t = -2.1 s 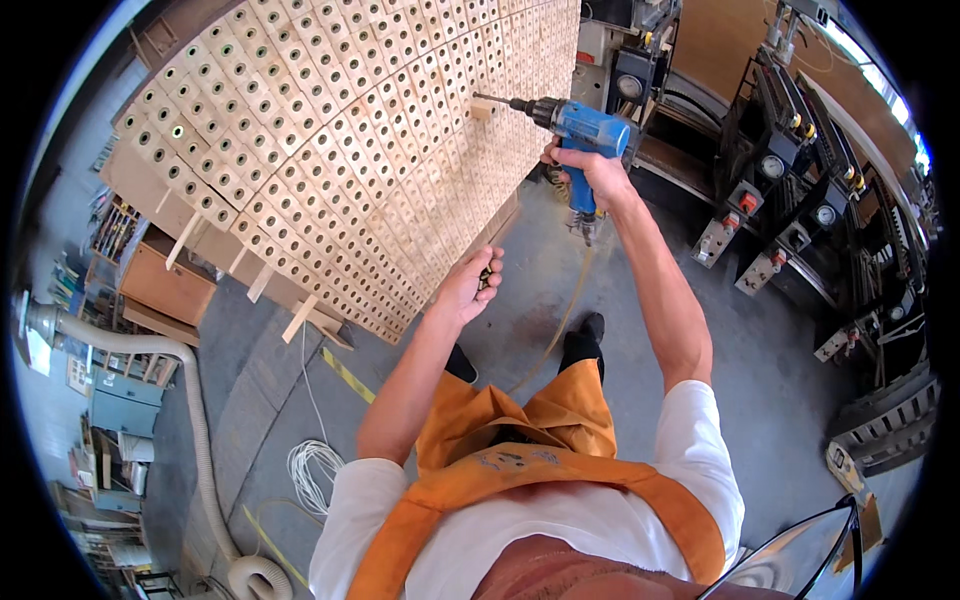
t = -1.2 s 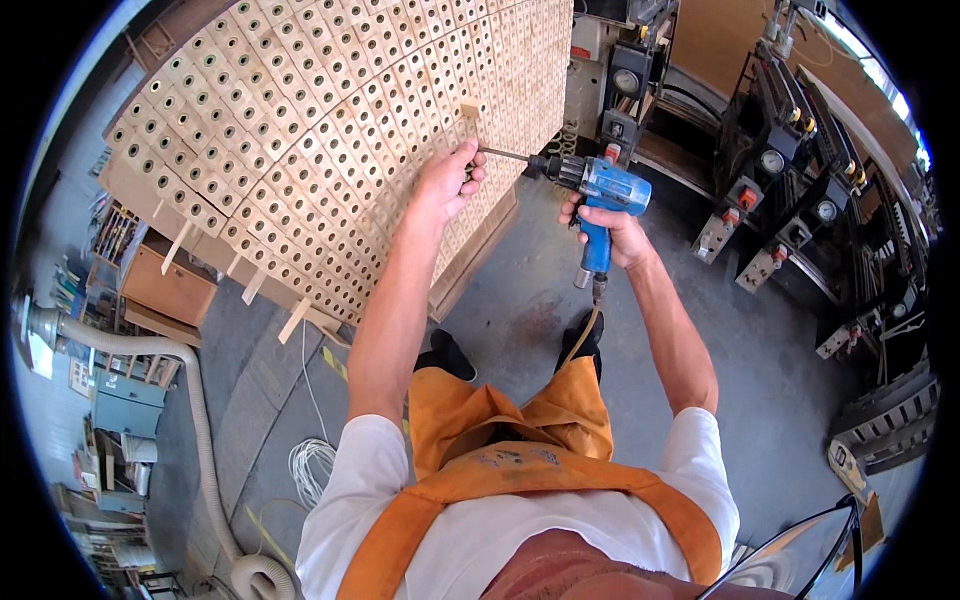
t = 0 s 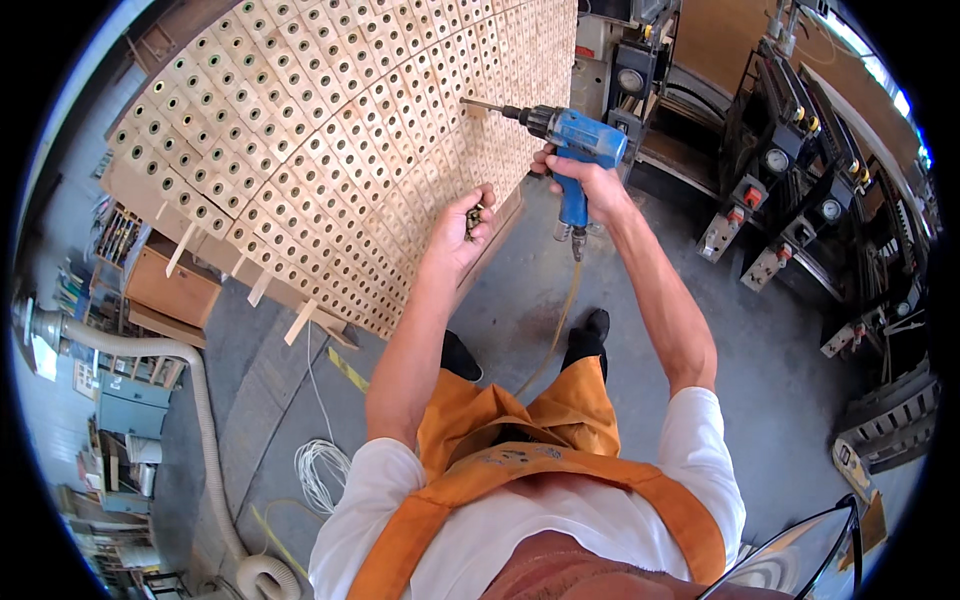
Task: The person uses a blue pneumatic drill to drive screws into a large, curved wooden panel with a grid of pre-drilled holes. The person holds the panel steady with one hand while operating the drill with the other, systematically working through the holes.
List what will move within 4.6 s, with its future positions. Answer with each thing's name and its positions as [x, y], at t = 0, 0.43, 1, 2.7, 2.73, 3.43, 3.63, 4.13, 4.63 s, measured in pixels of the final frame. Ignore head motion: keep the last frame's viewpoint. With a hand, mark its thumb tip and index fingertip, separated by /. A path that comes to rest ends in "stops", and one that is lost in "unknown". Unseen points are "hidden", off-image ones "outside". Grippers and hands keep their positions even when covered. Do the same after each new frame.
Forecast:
blue pneumatic drill: [579, 141] [609, 181] [575, 159] [582, 181] [583, 190] [585, 226] [560, 188] [565, 154] [559, 153]
handful of brass screws: [473, 219] [462, 177] [471, 145] [452, 227] [449, 227] [459, 185] [452, 160] [457, 161] [457, 237]
left hand: [478, 190]/[487, 188] [462, 139]/[472, 147] [459, 114]/[474, 120] [450, 196]/[462, 194] [449, 195]/[459, 191] [457, 152]/[472, 158] [443, 126]/[459, 123] [445, 129]/[462, 132] [458, 200]/[471, 200]
right hand: [552, 159]/[548, 148] [583, 209]/[573, 195] [544, 177]/[540, 166] [549, 203]/[545, 188] [551, 213]/[548, 197] [552, 243]/[547, 229] [528, 205]/[524, 193] [539, 176]/[536, 165] [529, 177]/[526, 166]

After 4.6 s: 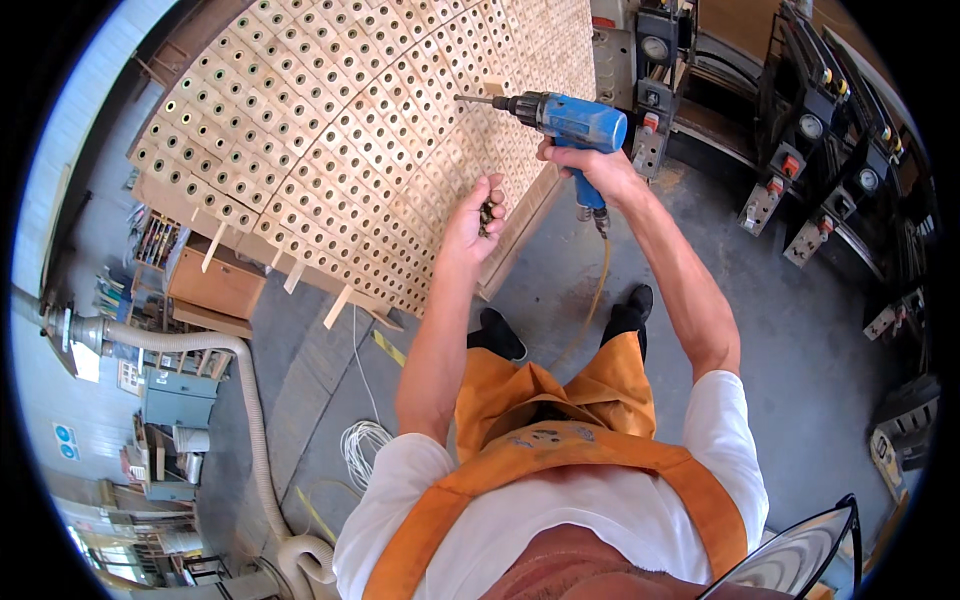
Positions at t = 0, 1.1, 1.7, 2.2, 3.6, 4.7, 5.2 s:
blue pneumatic drill: [578, 124] [614, 171] [573, 139] [572, 136] [568, 149] [611, 178] [562, 170]
handful of brass screws: [486, 216] [476, 156] [489, 185] [498, 239] [462, 166] [452, 188] [445, 167]
left hand: [484, 179]/[498, 179] [465, 123]/[481, 126] [484, 151]/[498, 156] [496, 204]/[509, 209] [452, 131]/[465, 132] [444, 151]/[460, 149] [431, 136]/[446, 132]
right hand: [549, 151]/[547, 141] [585, 195]/[580, 178] [544, 165]/[541, 155] [541, 164]/[539, 151] [539, 177]/[537, 164] [579, 214]/[572, 195] [531, 199]/[527, 185]

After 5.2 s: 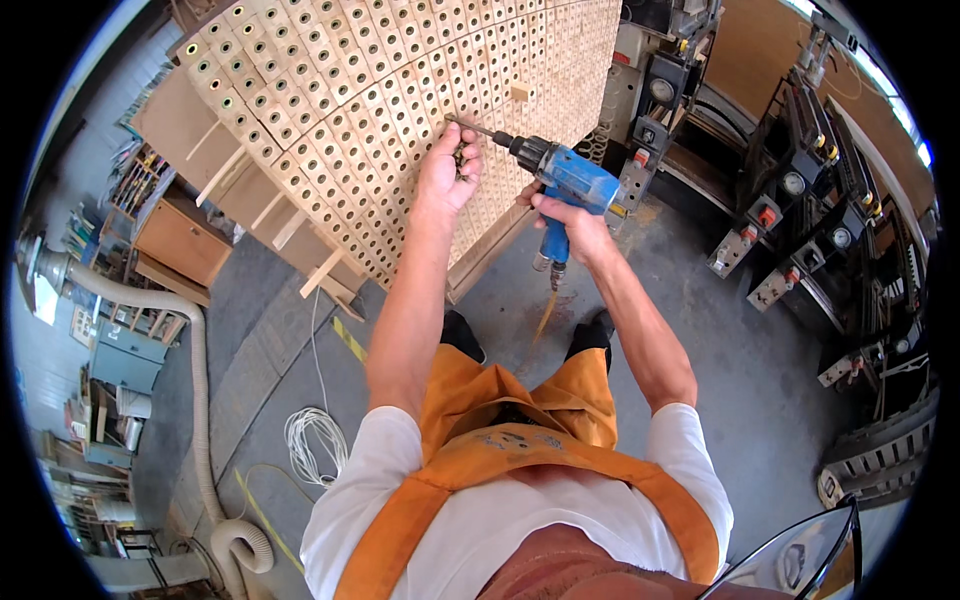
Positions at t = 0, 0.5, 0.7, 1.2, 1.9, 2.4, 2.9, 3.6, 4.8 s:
blue pneumatic drill: [571, 178] [568, 166] [564, 166] [560, 171] [604, 210] [583, 219] [569, 173] [554, 172] [631, 243]
handful of brass screws: [459, 156] [488, 262] [479, 262] [446, 199] [457, 197] [461, 185] [454, 164] [477, 279] [539, 186]
left hand: [453, 124]/[467, 124] [491, 229]/[504, 232] [484, 228]/[497, 231] [447, 167]/[460, 166] [462, 160]/[474, 165] [459, 148]/[473, 147] [441, 133]/[456, 128] [481, 255]/[489, 255] [543, 154]/[551, 164]
right hand: [539, 199]/[537, 187] [534, 189]/[531, 180] [532, 189]/[530, 179] [529, 191]/[527, 177] [574, 236]/[567, 219] [549, 236]/[547, 220] [537, 196]/[532, 185] [524, 198]/[521, 185] [608, 251]/[607, 237]

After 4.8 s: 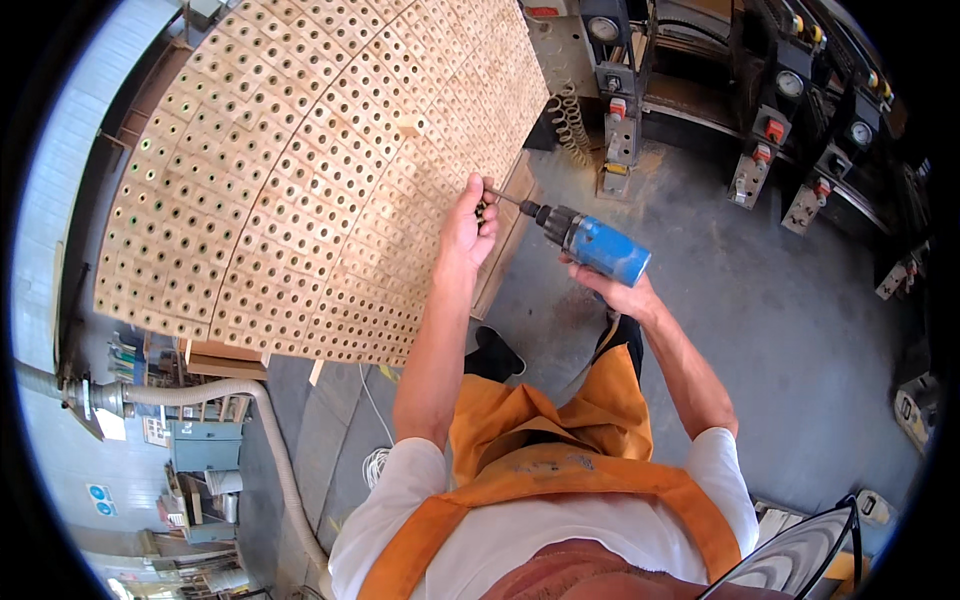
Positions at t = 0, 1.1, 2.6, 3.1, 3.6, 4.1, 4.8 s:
blue pneumatic drill: [600, 246] [530, 139] [593, 186] [541, 129] [530, 107] [543, 106] [594, 145]
handful of brass screws: [482, 211] [479, 232] [449, 165] [475, 231] [510, 271] [462, 214] [463, 132]
left hand: [471, 176]/[487, 180] [473, 202]/[487, 201] [444, 129]/[463, 136] [476, 203]/[489, 202] [514, 241]/[527, 242] [459, 184]/[470, 176] [445, 103]/[462, 100]
right hand: [574, 265]/[570, 248] [511, 170]/[507, 155] [563, 210]/[558, 187] [512, 155]/[509, 142] [507, 142]/[502, 130] [519, 140]/[514, 128] [562, 169]/[555, 152]

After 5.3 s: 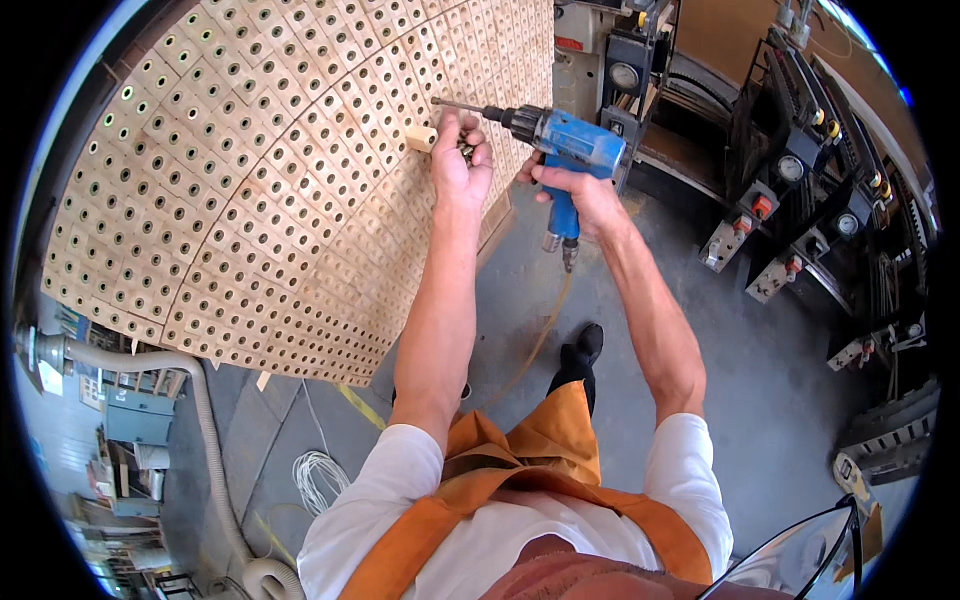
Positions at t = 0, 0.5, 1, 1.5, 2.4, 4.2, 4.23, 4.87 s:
blue pneumatic drill: [571, 145] [559, 142] [597, 182] [604, 208] [561, 153] [569, 142] [568, 142] [608, 187]
handful of brass screws: [465, 147] [491, 242] [448, 189] [462, 186] [494, 249] [499, 219] [501, 223] [461, 183]
left hand: [456, 116]/[465, 113] [494, 213]/[505, 205] [444, 159]/[457, 156] [463, 145]/[477, 147] [501, 223]/[512, 219] [497, 186]/[508, 198] [500, 192]/[511, 206] [459, 148]/[474, 148]
right hand: [539, 170]/[535, 156] [526, 170]/[522, 155] [563, 210]/[558, 188] [570, 230]/[566, 213] [528, 180]/[526, 167] [536, 168]/[534, 157] [536, 168]/[535, 157] [579, 211]/[572, 196]

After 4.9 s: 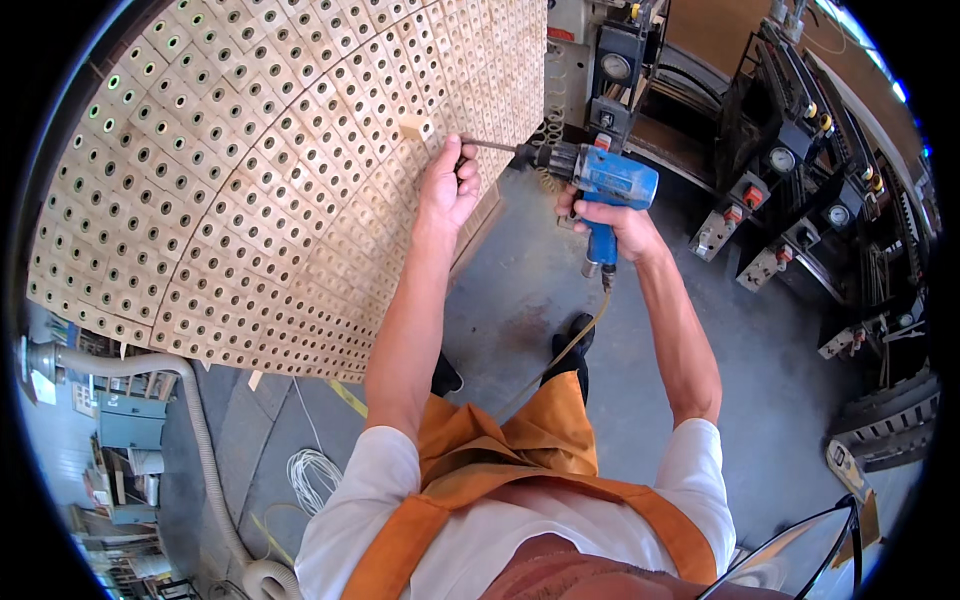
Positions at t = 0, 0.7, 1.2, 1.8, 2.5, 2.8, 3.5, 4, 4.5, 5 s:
blue pneumatic drill: [607, 178] [613, 203] [583, 137] [576, 115] [621, 177] [627, 358] [657, 429] [658, 406] [659, 388] [666, 355]
handful of brass screws: [458, 174] [497, 165] [470, 118] hidden hidden hidden hidden hidden hidden hidden
left hand: [457, 138]/[472, 139] [490, 133]/[507, 138] [452, 88]/[462, 77] [508, 204]/[522, 209] [492, 406]/[496, 414] [505, 397]/[506, 407] [513, 495]/[518, 501] [504, 529]/[507, 534] [509, 517]/[509, 521] [519, 450]/[516, 451]
right hand: [579, 202]/[571, 187] [583, 222]/[579, 211] [548, 158]/[545, 146] [540, 143]/[538, 131] [591, 194]/[585, 178] [608, 361]/[603, 352] [653, 430]/[649, 422] [650, 409]/[647, 406] [648, 392]/[647, 390] [656, 348]/[652, 345]

